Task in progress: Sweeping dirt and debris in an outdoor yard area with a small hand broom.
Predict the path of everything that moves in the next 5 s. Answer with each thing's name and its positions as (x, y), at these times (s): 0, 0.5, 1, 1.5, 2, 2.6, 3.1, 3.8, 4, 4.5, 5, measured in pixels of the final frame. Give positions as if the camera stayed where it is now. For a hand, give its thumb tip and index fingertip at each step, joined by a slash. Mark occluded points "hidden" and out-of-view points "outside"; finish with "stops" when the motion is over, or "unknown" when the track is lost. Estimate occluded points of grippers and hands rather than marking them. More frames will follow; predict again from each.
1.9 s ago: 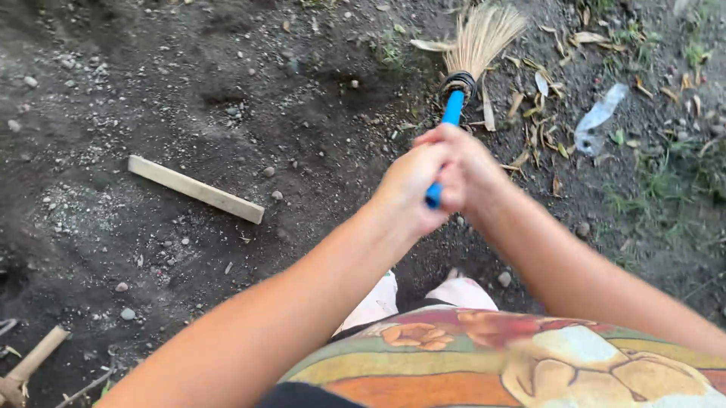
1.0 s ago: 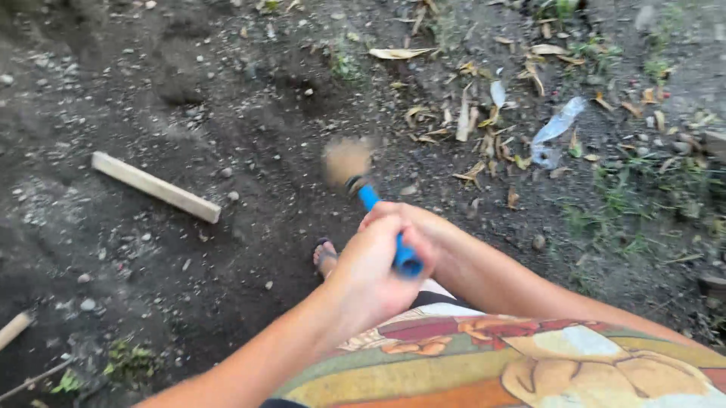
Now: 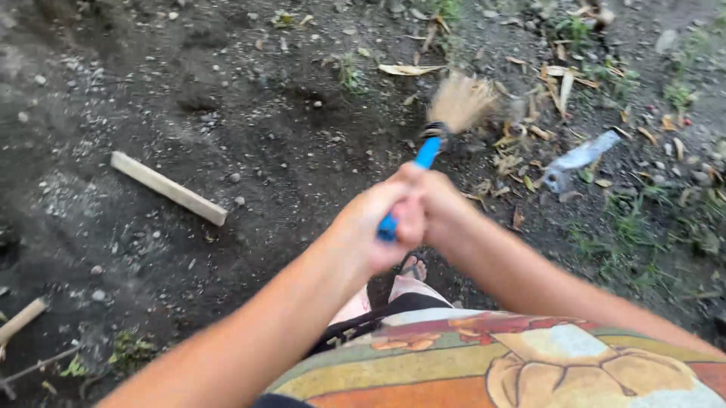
small broom with blue handle: (431, 145) (390, 68) outside outside outside outside outside outside outside outside outside
long dry leaf: (410, 69) outside (479, 37) stops
left hand: (420, 187)/(411, 189) (407, 89)/(398, 80) outside outside outside outside outside outside outside outside outside
right hand: (412, 210)/(415, 213) (424, 122)/(421, 126) outside outside/(107, 1) outside outside outside outside outside outside outside

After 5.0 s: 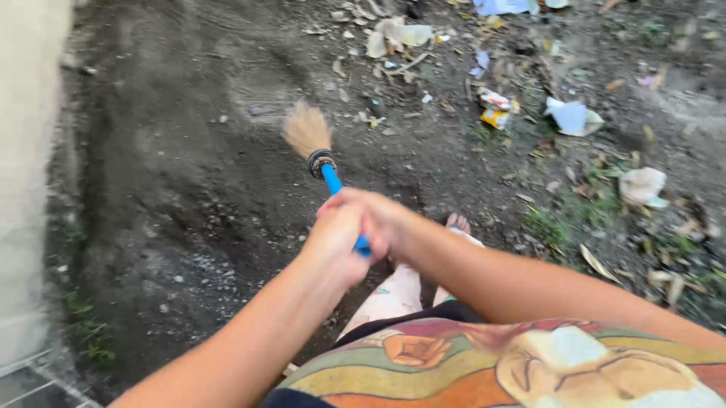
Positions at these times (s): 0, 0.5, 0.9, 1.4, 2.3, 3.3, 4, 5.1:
small broom with blue handle: (327, 172) (498, 121) (452, 73) (385, 58) outside outside outside outside
left hand: (374, 223)/(365, 228) (466, 179)/(451, 182) (484, 105)/(482, 103) (415, 99)/(406, 99) outside outside outside outside
right hand: (337, 201)/(328, 210) (440, 164)/(437, 173) (451, 109)/(445, 121) (378, 95)/(374, 105) outside outside outside outside

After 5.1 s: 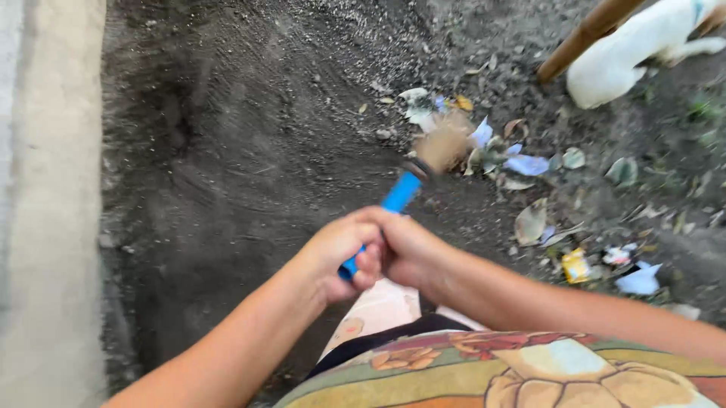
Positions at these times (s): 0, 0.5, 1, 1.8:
small broom with blue handle: (408, 184) (429, 153) (394, 68) (288, 41)
left hand: (380, 239)/(378, 224) (403, 186)/(397, 180) (418, 108)/(411, 110) (297, 82)/(298, 78)
right hand: (360, 214)/(370, 229) (397, 173)/(394, 177) (397, 101)/(384, 113) (287, 53)/(298, 72)

